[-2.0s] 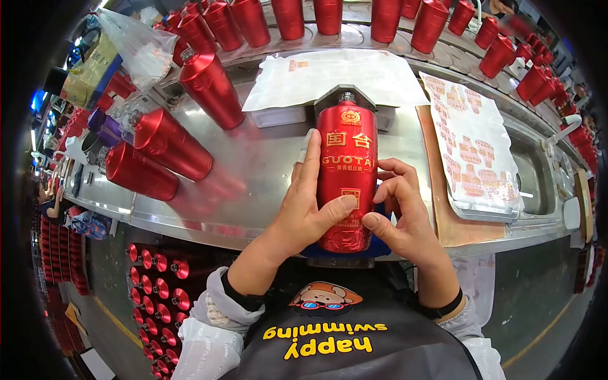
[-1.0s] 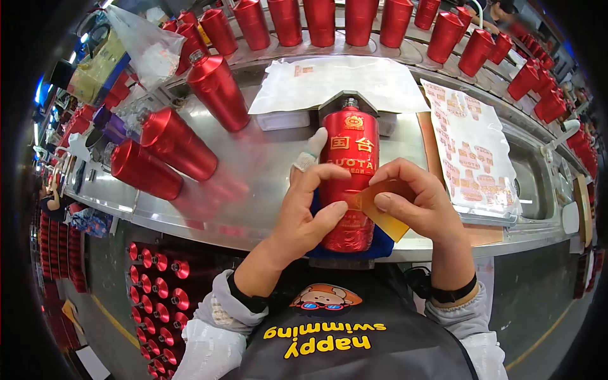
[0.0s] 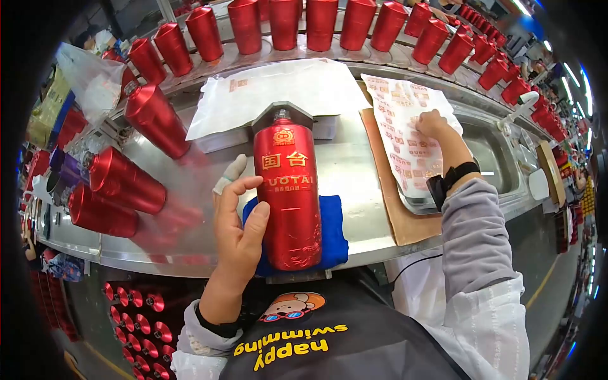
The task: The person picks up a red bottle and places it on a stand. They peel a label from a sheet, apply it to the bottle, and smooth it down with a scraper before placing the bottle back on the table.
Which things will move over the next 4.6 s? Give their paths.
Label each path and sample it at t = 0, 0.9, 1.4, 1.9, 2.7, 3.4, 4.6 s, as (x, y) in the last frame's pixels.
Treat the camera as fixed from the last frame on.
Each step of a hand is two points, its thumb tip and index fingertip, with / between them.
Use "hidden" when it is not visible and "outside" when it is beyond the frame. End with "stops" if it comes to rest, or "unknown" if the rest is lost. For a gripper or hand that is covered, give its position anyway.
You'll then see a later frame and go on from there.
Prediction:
small square gold label: (418, 125) (294, 221) stops
left hand: (264, 202)/(258, 178) (286, 223)/(254, 180) (297, 234)/(253, 176) (292, 212)/(251, 167) (298, 219)/(252, 169) (284, 203)/(254, 164) (287, 230)/(254, 172)
right hand: (416, 126)/(419, 123) (306, 237)/(316, 229) (309, 235)/(321, 226) (309, 234)/(321, 226) (307, 237)/(323, 225) (306, 231)/(323, 219) (304, 227)/(322, 210)

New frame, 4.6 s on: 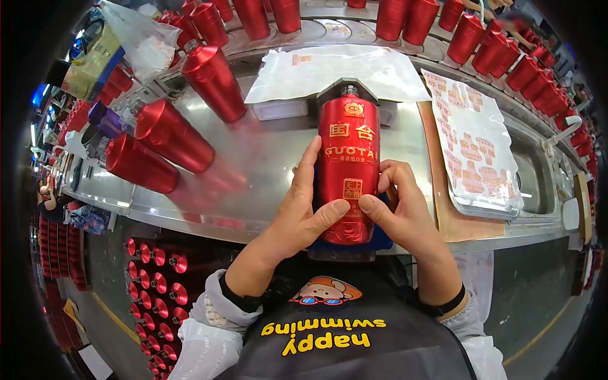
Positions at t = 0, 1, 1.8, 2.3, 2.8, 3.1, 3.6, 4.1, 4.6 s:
yellow scraper card: hidden (378, 197) (368, 201) (404, 193) (392, 180) (391, 181) (391, 179) (382, 109) (412, 147)
left hand: (347, 202)/(317, 141) (324, 231)/(325, 186) (318, 253)/(321, 211) (347, 195)/(363, 147) (354, 192)/(372, 153) (370, 149)/(382, 124) (361, 129)/(374, 102) (330, 157)/(330, 109) (360, 149)/(375, 119)
right hand: (361, 203)/(380, 190) (374, 178)/(379, 170) (371, 213)/(374, 200) (407, 177)/(409, 172) (398, 160)/(396, 160) (395, 160)/(395, 161) (395, 162)/(397, 163) (379, 87)/(382, 86) (415, 125)/(417, 122)

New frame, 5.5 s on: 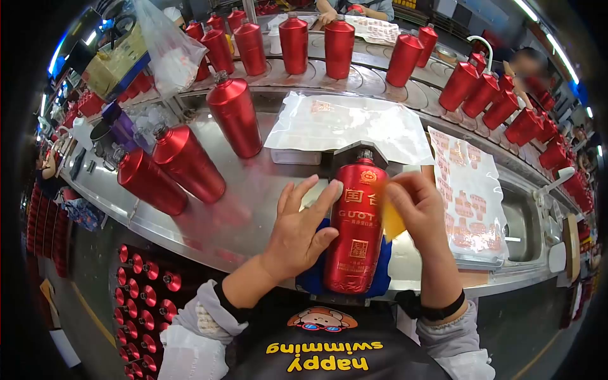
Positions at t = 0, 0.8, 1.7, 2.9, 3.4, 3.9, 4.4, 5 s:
red bottle with gold lettering: (355, 226) (357, 223) (357, 222) (263, 324) outside outside hidden hidden
red metallic bottle: (235, 116) (235, 116) (235, 116) (235, 116) (235, 116) (235, 116) (235, 116) (318, 127)
yellow scraper card: (392, 217) hidden hidden (451, 256) (287, 297) hidden hidden hidden
small square gold label: (358, 254) (366, 254) (364, 252) (292, 363) hidden hidden hidden hidden
left hand: (341, 233)/(335, 186) (361, 229)/(329, 170) (358, 232)/(376, 177) (195, 262)/(222, 251) outside outside (149, 368)/(134, 366) (344, 245)/(247, 135)
right hand: (394, 186)/(395, 183) (404, 184)/(388, 163) (424, 214)/(409, 196) (462, 238)/(450, 209) (273, 282)/(248, 268) (320, 313)/(286, 297) (267, 83)/(250, 61) (311, 125)/(346, 111)

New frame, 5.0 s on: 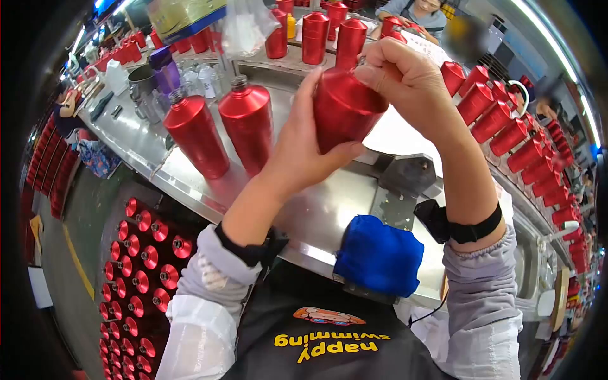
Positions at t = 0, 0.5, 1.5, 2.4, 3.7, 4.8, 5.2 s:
red metallic bottle: (346, 106) (322, 123) (370, 233) (343, 214) (318, 231) (364, 245) (348, 227)
clear label with gold GUOTAI lettering: hidden hidden hidden (524, 207) (511, 206) (495, 196) (481, 220)
left hand: (362, 146)/(321, 75) (362, 148)/(312, 88) (433, 199)/(431, 207) (416, 180)/(426, 193) (401, 182)/(414, 190) (428, 190)/(431, 193) (467, 208)/(469, 188)
right hand: (358, 74)/(375, 73) (450, 173)/(447, 150) (433, 266)/(443, 229) (438, 260)/(451, 226) (516, 207)/(517, 205) (498, 194)/(501, 194) (489, 207)/(495, 203)

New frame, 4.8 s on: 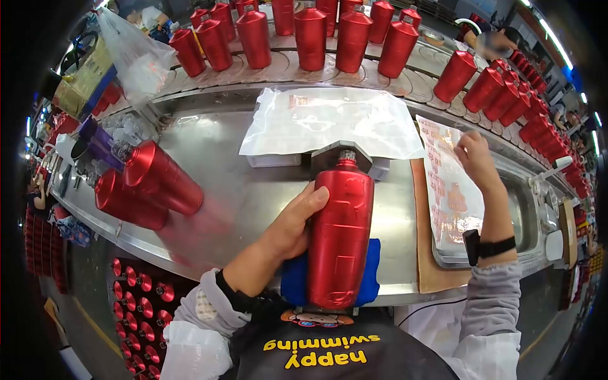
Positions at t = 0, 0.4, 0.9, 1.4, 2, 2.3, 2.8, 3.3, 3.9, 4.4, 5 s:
red metallic bottle: (339, 236) (314, 220) stops
clear label with gold GUOTAI lettering: (456, 152) (399, 215) (346, 216) (333, 209) (310, 187) (309, 180) (284, 173) (274, 167) (272, 161) (273, 158) (279, 159)
left hand: (325, 189)/(349, 183) (371, 205)/(369, 175) (338, 207)/(334, 204) (318, 203)/(312, 200) (306, 178)/(306, 170) (299, 181)/(305, 171) (278, 179)/(282, 168) (269, 166)/(266, 151) (267, 167)/(260, 171) (268, 169)/(261, 173) (272, 170)/(265, 174)
right hand: (458, 149)/(462, 148) (406, 195)/(414, 186) (356, 210)/(359, 175) (347, 191)/(355, 187) (326, 176)/(327, 163) (325, 190)/(331, 182) (299, 183)/(306, 174) (291, 171)/(300, 168) (290, 165)/(299, 164) (295, 168)/(300, 172) (300, 171)/(307, 174)

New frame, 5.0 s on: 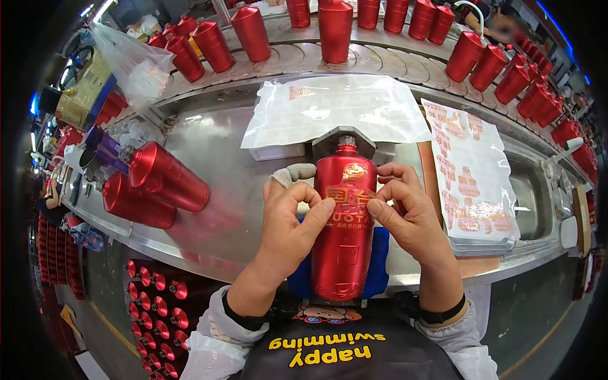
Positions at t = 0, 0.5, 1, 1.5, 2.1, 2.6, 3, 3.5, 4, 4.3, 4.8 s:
red metallic bottle: (343, 224) (343, 224) (343, 224) (343, 224) (328, 221) (326, 219) (325, 219) (326, 219) stops
clear label with gold GUOTAI lettering: (350, 198) (333, 194) (325, 191) (329, 191) (321, 190) (318, 188) (316, 187) (319, 188) (320, 189) (317, 187) (323, 186)
left hand: (332, 205)/(319, 208) (309, 199)/(301, 208) (300, 197)/(295, 205) (299, 185)/(296, 191) (310, 163)/(302, 149) (318, 160)/(306, 147) (312, 154)/(305, 143) (315, 155)/(308, 142) (311, 148)/(311, 143) (303, 155)/(310, 141) (318, 164)/(311, 146)
right hand: (369, 206)/(375, 207) (353, 201)/(360, 203) (344, 196)/(350, 197) (347, 193)/(351, 194) (340, 190)/(346, 191) (339, 188)/(343, 187) (336, 187)/(340, 186) (342, 185)/(345, 184) (348, 184)/(351, 166) (328, 207)/(328, 169) (364, 186)/(369, 154)

